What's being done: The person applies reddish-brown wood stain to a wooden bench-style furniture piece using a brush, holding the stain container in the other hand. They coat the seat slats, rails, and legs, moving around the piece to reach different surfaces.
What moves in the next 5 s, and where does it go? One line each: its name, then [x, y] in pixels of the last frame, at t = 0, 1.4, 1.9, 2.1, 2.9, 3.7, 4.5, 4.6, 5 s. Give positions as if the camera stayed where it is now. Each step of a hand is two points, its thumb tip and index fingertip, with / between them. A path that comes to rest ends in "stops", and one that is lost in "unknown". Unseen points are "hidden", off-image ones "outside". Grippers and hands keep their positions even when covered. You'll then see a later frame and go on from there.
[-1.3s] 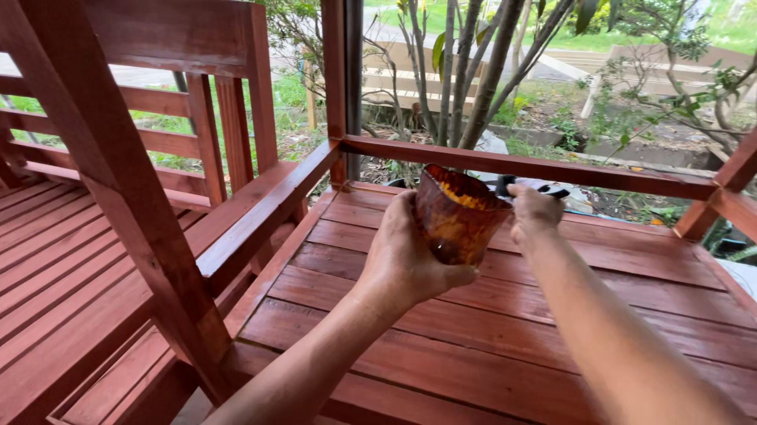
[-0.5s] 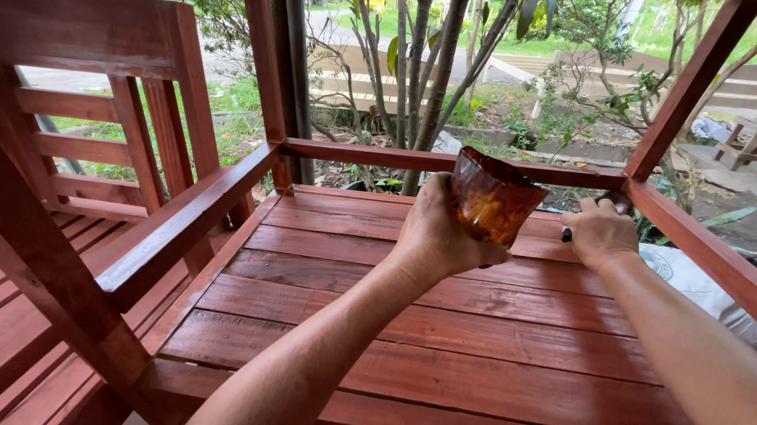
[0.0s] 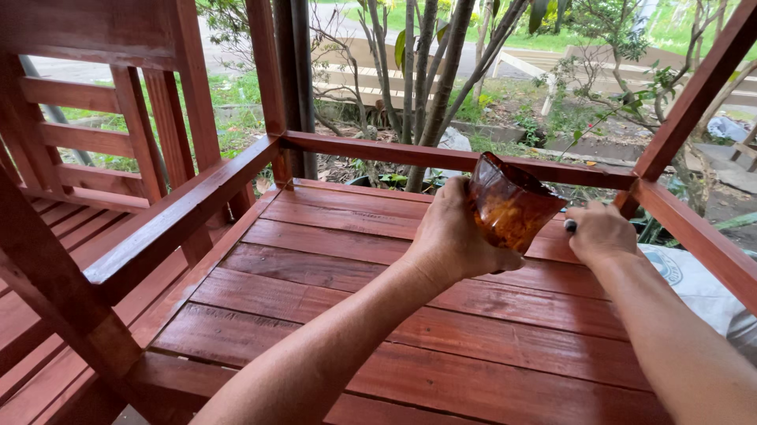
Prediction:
amber plastic stain container: [512, 204] [515, 200] [524, 202] [518, 203] [559, 192] [595, 167] [605, 163] [605, 160] [607, 169]
cloth-wrapped black and white brush: [580, 222] [676, 227] [667, 229] [674, 223] [644, 157] [737, 8] [657, 143] [726, 133] [740, 154]
left hand: [518, 263]/[468, 189] [523, 262]/[473, 186] [532, 263]/[479, 188] [526, 265]/[474, 188] [573, 256]/[514, 173] [603, 224]/[547, 149] [617, 216]/[557, 144] [617, 215]/[559, 145] [619, 223]/[560, 151]
right hand: [578, 226]/[569, 218] [694, 228]/[700, 237] [685, 233]/[682, 228] [699, 226]/[688, 218] [641, 153]/[641, 150] [733, 19]/[723, 15] [656, 152]/[661, 136] [725, 128]/[754, 115] outside

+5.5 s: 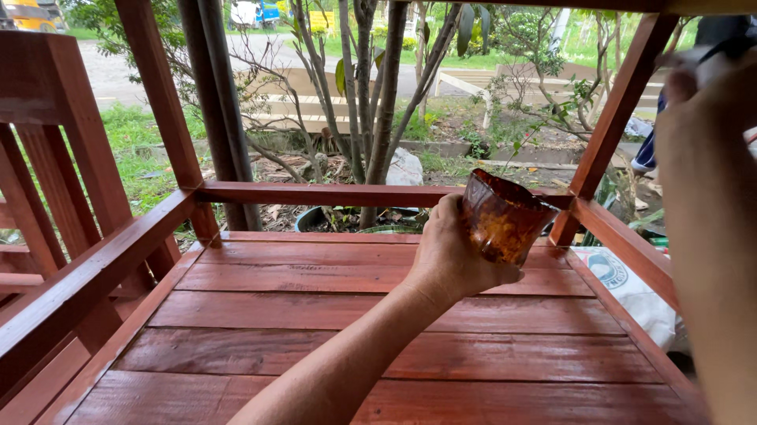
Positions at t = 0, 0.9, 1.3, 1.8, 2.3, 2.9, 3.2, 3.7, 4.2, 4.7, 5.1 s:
amber plastic stain container: [505, 218] [508, 231] [485, 235] [402, 234] [290, 240] [183, 233] [160, 236] [273, 235] [324, 235] [305, 233] [227, 237]
cloth-wrapped black and white brush: [716, 57] [629, 182] [611, 202] [550, 239] [404, 226] [330, 220] [290, 217] [374, 226] [514, 235] [545, 229] [411, 226]
left hand: [519, 273]/[464, 200] [522, 291]/[463, 213] [502, 297]/[441, 217] [421, 292]/[366, 222] [316, 293]/[259, 235] [218, 278]/[146, 224] [199, 283]/[143, 217] [295, 287]/[235, 229] [345, 291]/[285, 224] [325, 287]/[264, 226] [257, 288]/[192, 232]
right hand: [731, 52]/[732, 47] [640, 185]/[692, 184] [611, 196]/[628, 182] [538, 241]/[544, 231] [398, 227]/[405, 215] [252, 203]/[265, 204] [252, 192]/[251, 199] [372, 217]/[385, 217] [512, 221]/[536, 220] [545, 220]/[545, 218] [404, 220]/[418, 212]

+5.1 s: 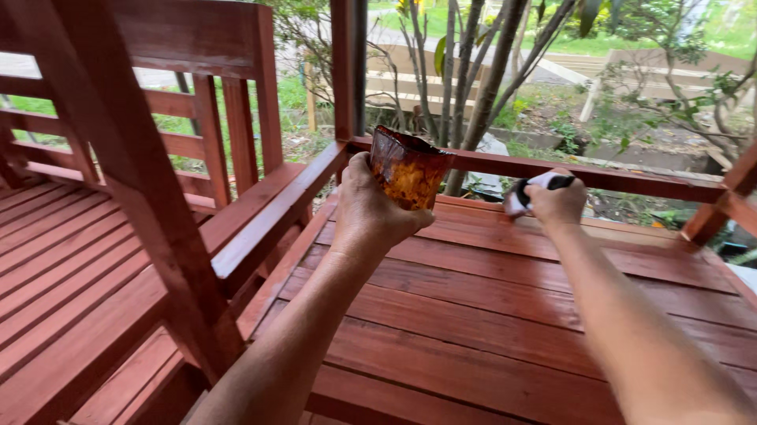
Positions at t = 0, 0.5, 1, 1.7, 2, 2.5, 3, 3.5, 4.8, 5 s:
amber plastic stain container: [408, 169] [357, 161] [340, 158] [336, 153] [355, 157] [416, 169] [458, 174] [444, 172] [366, 169] [357, 166]
cloth-wrapped black and white brush: [532, 190] [424, 171] [407, 165] [409, 149] [441, 167] [500, 202] [681, 225] [708, 224] [425, 164] [416, 165]
left hand: [428, 212]/[380, 163] [386, 200]/[333, 151] [366, 198]/[309, 151] [363, 195]/[303, 149] [381, 202]/[321, 151] [438, 216]/[381, 161] [475, 222]/[419, 166] [461, 220]/[408, 166] [391, 210]/[340, 165] [385, 209]/[334, 152]
right hand: [526, 184]/[541, 177] [410, 168]/[417, 165] [391, 142]/[389, 151] [400, 132]/[395, 150] [372, 154]/[381, 160] [502, 191]/[507, 188] [677, 212]/[708, 213] [696, 223]/[708, 204] [393, 179]/[394, 173] [391, 158]/[386, 155]

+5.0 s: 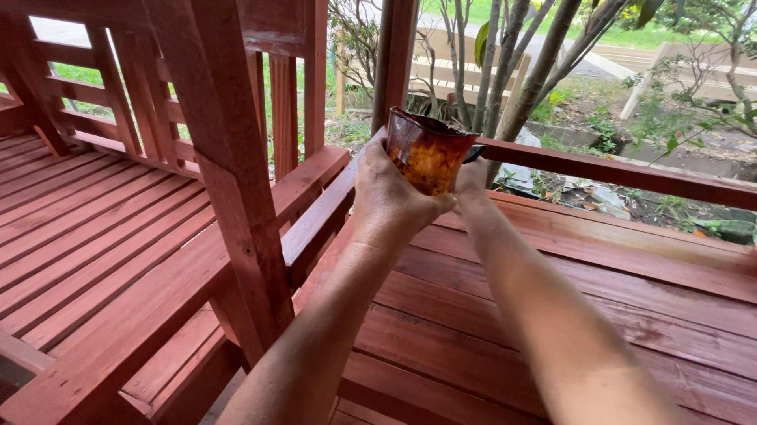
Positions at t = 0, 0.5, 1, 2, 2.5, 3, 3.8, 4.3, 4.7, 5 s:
amber plastic stain container: [427, 152] [462, 163] [545, 175] [505, 170] [479, 169] [433, 153] [540, 211] [518, 255] [550, 354] outside
cloth-wrapped black and white brush: [472, 153] [515, 186] [745, 245] [647, 208] [535, 181] [472, 176] outside [737, 291] outside outside
left hand: [454, 200]/[402, 136] [485, 214]/[425, 153] [559, 234]/[496, 164] [518, 221]/[462, 157] [495, 220]/[436, 157] [458, 207]/[393, 145] [565, 274]/[484, 192] [557, 338]/[456, 230] outside/[485, 297] outside/[515, 363]
right hand: [446, 145]/[441, 142] [508, 177]/[521, 175] [750, 226]/outside [633, 209]/[626, 191] [528, 182]/[528, 168] [449, 169]/[456, 172] outside [730, 277]/outside outside outside

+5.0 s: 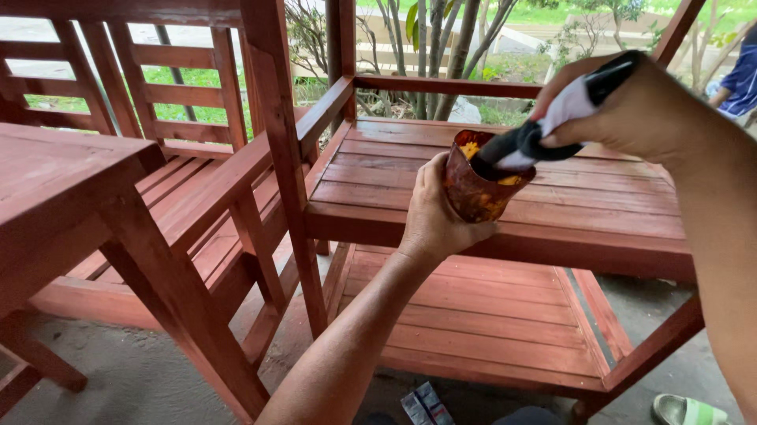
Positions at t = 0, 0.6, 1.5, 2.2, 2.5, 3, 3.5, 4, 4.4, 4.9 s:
amber plastic stain container: [484, 179] [470, 201] [455, 203] [483, 228] [413, 258] [293, 264] [274, 263] [314, 266] [411, 278] [521, 288]
cloth-wrapped black and white brush: [550, 124] [515, 166] [502, 208] [561, 194] [487, 221] [387, 261] [357, 258] [401, 262] [521, 281] [686, 305]
left hand: [494, 226]/[449, 153] [478, 249]/[430, 170] [465, 254]/[427, 178] [495, 277]/[450, 202] [425, 305]/[384, 235] [319, 288]/[262, 255] [304, 282]/[244, 256] [342, 289]/[283, 256] [435, 312]/[387, 261] [539, 327]/[491, 268]
right hand: [551, 148]/[542, 119] [499, 194]/[491, 170] [497, 207]/[487, 189] [591, 200]/[583, 186] [514, 228]/[507, 217] [397, 271]/[405, 262] [361, 265]/[365, 258] [404, 270]/[411, 263] [524, 289]/[538, 285] [690, 317]/[709, 319]

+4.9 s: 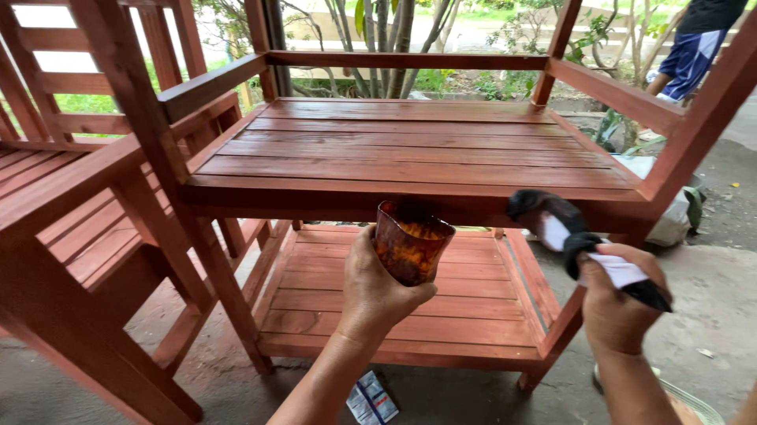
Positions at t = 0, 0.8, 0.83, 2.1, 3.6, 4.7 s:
amber plastic stain container: [412, 242] [437, 248] [436, 248] [230, 273] [218, 278] [421, 273]
cloth-wrapped black and white brush: [582, 248] [691, 277] [685, 276] [323, 276] [291, 272] [615, 286]
left hand: [431, 281]/[380, 224] [453, 287]/[408, 227] [452, 287]/[407, 227] [255, 305]/[194, 260] [245, 308]/[179, 263] [436, 312]/[389, 254]
right hand: [586, 260]/[602, 260] [686, 298]/[697, 299] [679, 297]/[690, 297] [314, 282]/[319, 281] [290, 280]/[290, 273] [612, 292]/[627, 298]

